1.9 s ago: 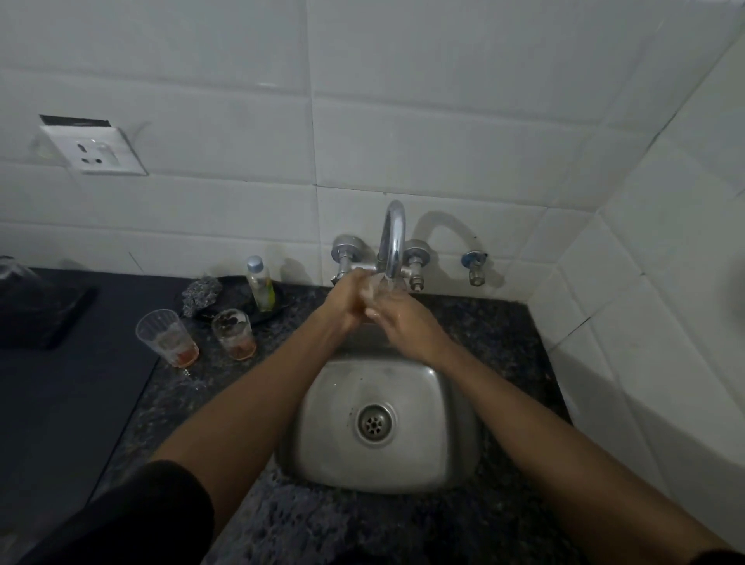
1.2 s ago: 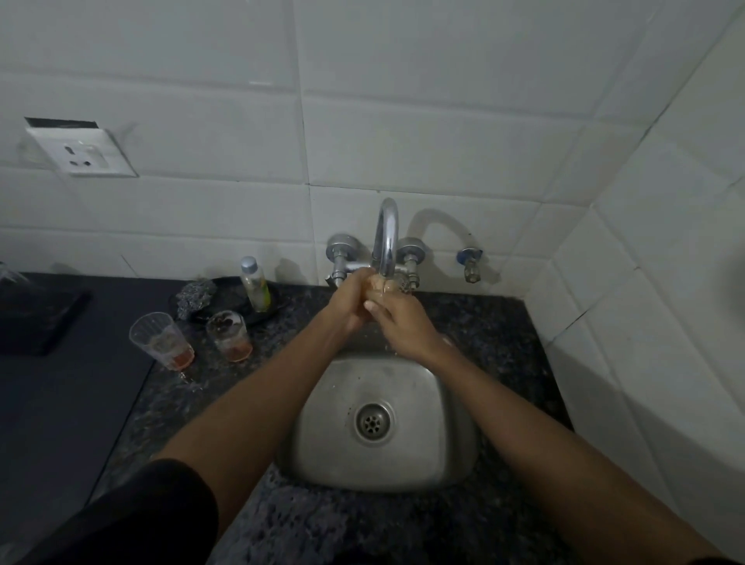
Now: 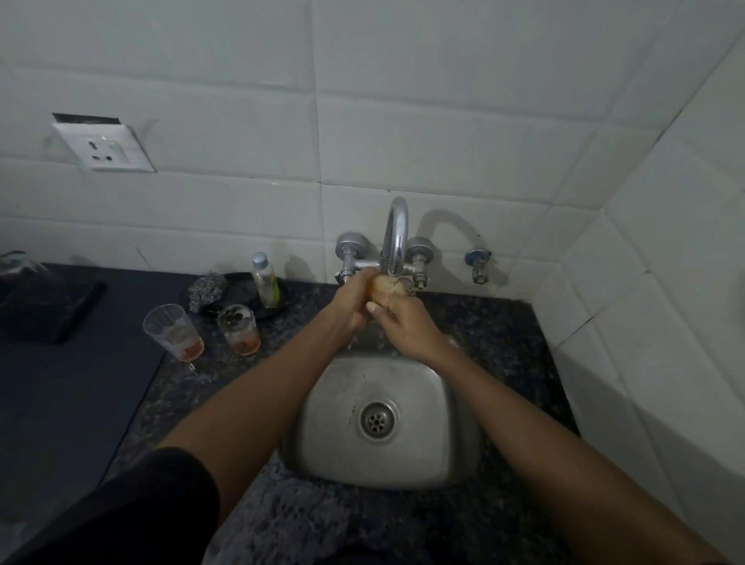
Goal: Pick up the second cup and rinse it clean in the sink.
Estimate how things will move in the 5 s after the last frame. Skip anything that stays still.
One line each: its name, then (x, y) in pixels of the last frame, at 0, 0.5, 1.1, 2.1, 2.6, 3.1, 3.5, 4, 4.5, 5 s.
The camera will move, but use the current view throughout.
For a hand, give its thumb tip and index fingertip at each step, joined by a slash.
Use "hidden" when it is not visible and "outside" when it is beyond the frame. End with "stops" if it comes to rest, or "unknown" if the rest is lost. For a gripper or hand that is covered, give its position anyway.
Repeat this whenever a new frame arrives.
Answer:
small clear glass tumbler: (389, 291) (386, 294) (374, 297) (373, 305) (378, 304) (377, 300) (381, 298) (375, 307) (375, 298) (380, 300)
left hand: (380, 271)/(393, 281) (381, 272)/(399, 284) (374, 284)/(374, 289) (369, 268)/(382, 285) (374, 269)/(394, 293) (373, 273)/(383, 283) (374, 273)/(388, 282) (383, 275)/(395, 289) (375, 270)/(390, 281) (382, 266)/(390, 279)
right hand: (366, 306)/(371, 306) (383, 316)/(377, 305) (380, 301)/(370, 300) (390, 300)/(380, 280) (388, 297)/(377, 286) (391, 293)/(382, 275) (402, 291)/(395, 279) (381, 299)/(375, 286) (395, 290)/(387, 286) (399, 293)/(391, 274)

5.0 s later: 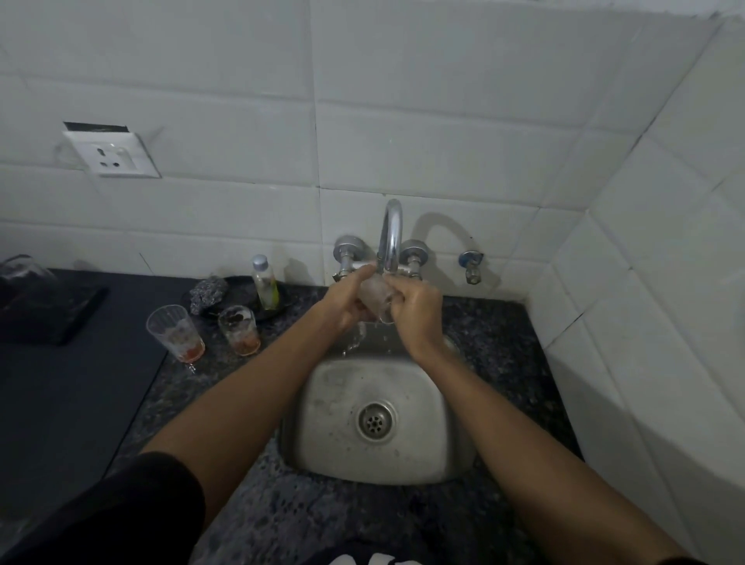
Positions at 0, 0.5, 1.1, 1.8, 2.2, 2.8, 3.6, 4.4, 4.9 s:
small clear glass tumbler: (376, 297) (374, 300) (369, 298) (395, 310) (400, 311) (398, 303) (393, 309) (399, 299) (394, 306)
left hand: (378, 265)/(386, 278) (375, 271)/(395, 284) (365, 270)/(380, 276) (378, 316)/(395, 287) (384, 322)/(403, 283) (382, 320)/(394, 281) (374, 321)/(391, 283) (382, 309)/(385, 285) (378, 315)/(392, 283)
right hand: (394, 290)/(386, 272) (388, 288)/(381, 277) (370, 322)/(362, 296) (383, 326)/(394, 293) (381, 326)/(401, 294) (380, 320)/(397, 296) (381, 323)/(396, 293) (378, 312)/(397, 286) (381, 324)/(397, 288)

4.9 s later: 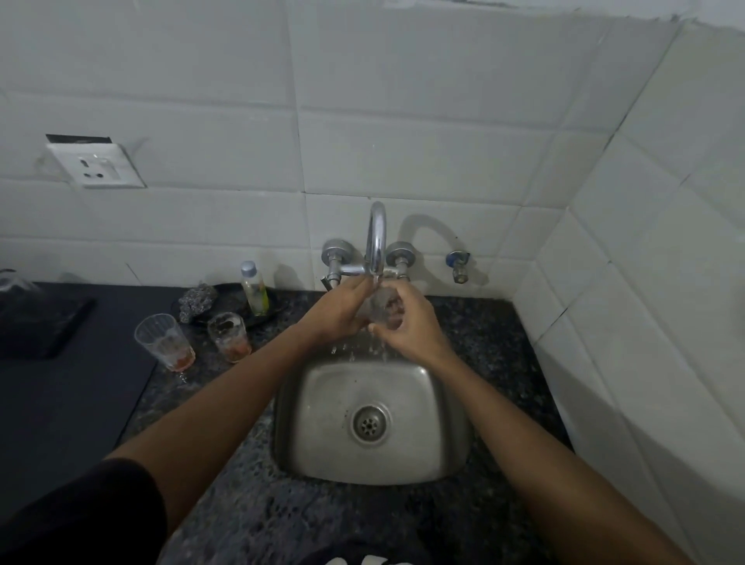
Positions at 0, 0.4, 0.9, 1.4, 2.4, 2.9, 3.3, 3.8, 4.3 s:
small clear glass tumbler: (382, 306) (371, 306) (361, 311) (364, 307) (370, 305) (370, 303) (372, 300) (363, 301) (366, 309)
left hand: (367, 316)/(379, 284) (374, 320)/(377, 288) (370, 292)/(384, 295) (364, 297)/(375, 300) (368, 298)/(383, 301) (366, 296)/(377, 296) (367, 297)/(380, 298) (354, 295)/(376, 299) (366, 294)/(381, 300)
right hand: (369, 325)/(384, 289) (369, 326)/(370, 284) (381, 320)/(365, 290) (382, 317)/(377, 317) (382, 323)/(377, 318) (388, 318)/(381, 314) (380, 319)/(378, 308) (381, 318)/(374, 314) (391, 323)/(379, 320)

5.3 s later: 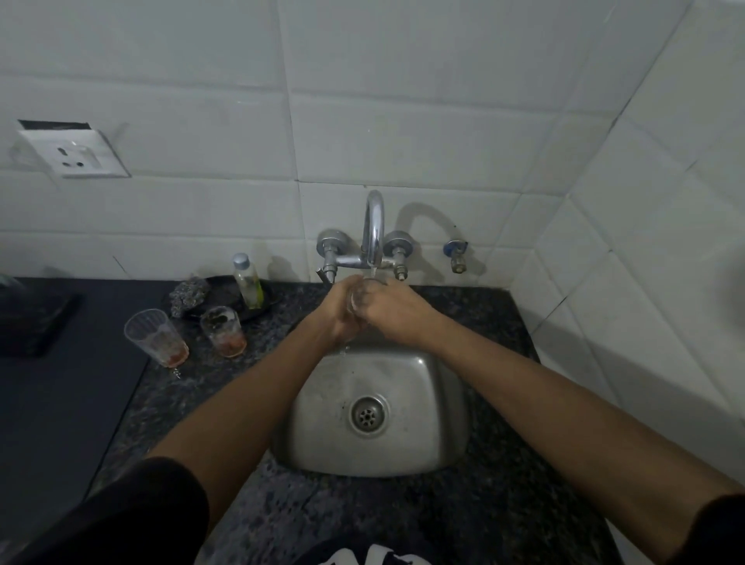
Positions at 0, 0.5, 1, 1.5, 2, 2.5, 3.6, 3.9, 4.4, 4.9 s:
small clear glass tumbler: (364, 298) (366, 291) (367, 303) (367, 313) (368, 313) (369, 307) (382, 303) (374, 306) (363, 321) (326, 326)
left hand: (361, 281)/(379, 289) (356, 272)/(374, 283) (365, 271)/(369, 279) (335, 279)/(323, 282) (328, 284)/(325, 284) (329, 284)/(331, 282) (342, 312)/(330, 303) (340, 313)/(328, 295) (335, 312)/(330, 295) (283, 321)/(277, 303)
right hand: (379, 312)/(365, 306) (360, 305)/(376, 309) (355, 327)/(367, 302) (353, 330)/(374, 293) (354, 331)/(365, 297) (354, 326)/(368, 290) (362, 319)/(384, 290) (353, 323)/(375, 295) (343, 338)/(363, 309) (308, 346)/(323, 313)

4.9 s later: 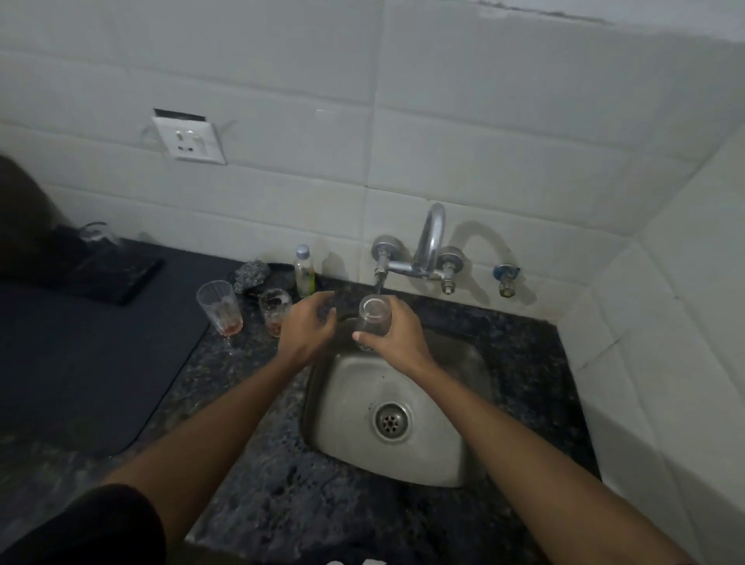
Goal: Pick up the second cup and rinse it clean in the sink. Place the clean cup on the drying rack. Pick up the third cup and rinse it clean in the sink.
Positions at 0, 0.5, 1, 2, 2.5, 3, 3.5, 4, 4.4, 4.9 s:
small clear glass tumbler: (372, 320) (170, 292) (94, 262) (80, 262) (81, 264) (81, 264) (81, 264) (81, 264) hidden hidden
small clear glass tumbler: (276, 312) (276, 312) (276, 312) (276, 312) (276, 312) (276, 312) (279, 310) (388, 313) (429, 294) (424, 293)
left hand: (334, 309)/(331, 293) (143, 325)/(132, 310) (80, 326)/(56, 315) (82, 325)/(55, 316) (81, 325)/(58, 321) (220, 356)/(204, 342) (252, 363)/(234, 341) (350, 320)/(344, 297) (382, 275)/(384, 267) (380, 277)/(383, 277)
right hand: (354, 335)/(372, 309) (145, 311)/(168, 278) (81, 280)/(91, 254) (71, 278)/(90, 253) (103, 272)/(115, 254) (235, 275)/(263, 254) (259, 311)/(289, 296) (367, 313)/(394, 302) (407, 292)/(431, 283) (403, 291)/(432, 280)

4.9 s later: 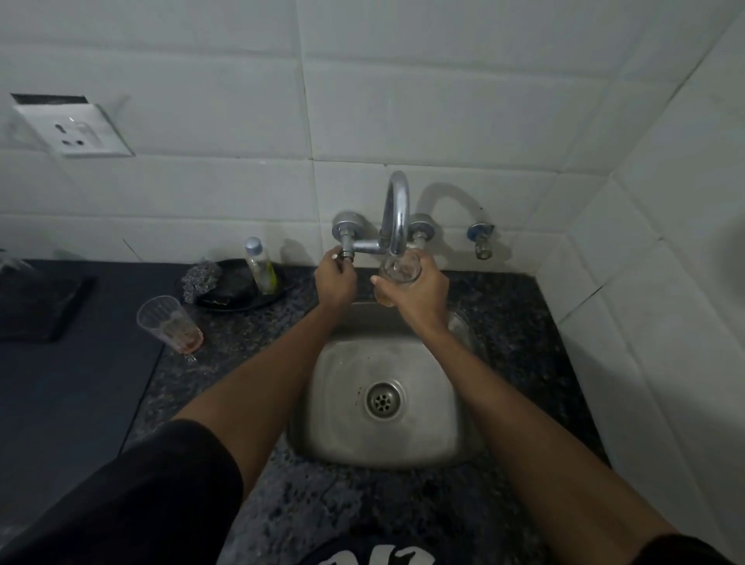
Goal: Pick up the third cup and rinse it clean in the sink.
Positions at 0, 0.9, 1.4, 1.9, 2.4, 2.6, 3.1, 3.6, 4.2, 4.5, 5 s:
small clear glass tumbler: (397, 275) (389, 289) (384, 289) (383, 279) (382, 281) (387, 276) (389, 278) (391, 273) (389, 274) (383, 278) (389, 288)
left hand: (345, 263)/(349, 262) (377, 276)/(398, 284) (378, 270)/(394, 279) (377, 266)/(392, 269) (386, 263)/(399, 273) (380, 260)/(400, 267) (386, 258)/(402, 265) (381, 255)/(400, 266) (380, 252)/(396, 264) (380, 256)/(392, 266) (385, 258)/(368, 250)
right hand: (373, 278)/(403, 259) (373, 306)/(387, 271) (404, 306)/(379, 295) (371, 299)/(376, 298) (388, 295)/(383, 287) (378, 291)/(378, 285) (394, 296)/(386, 291) (374, 291)/(376, 285) (366, 283)/(371, 287) (369, 289)/(367, 291) (413, 291)/(397, 298)

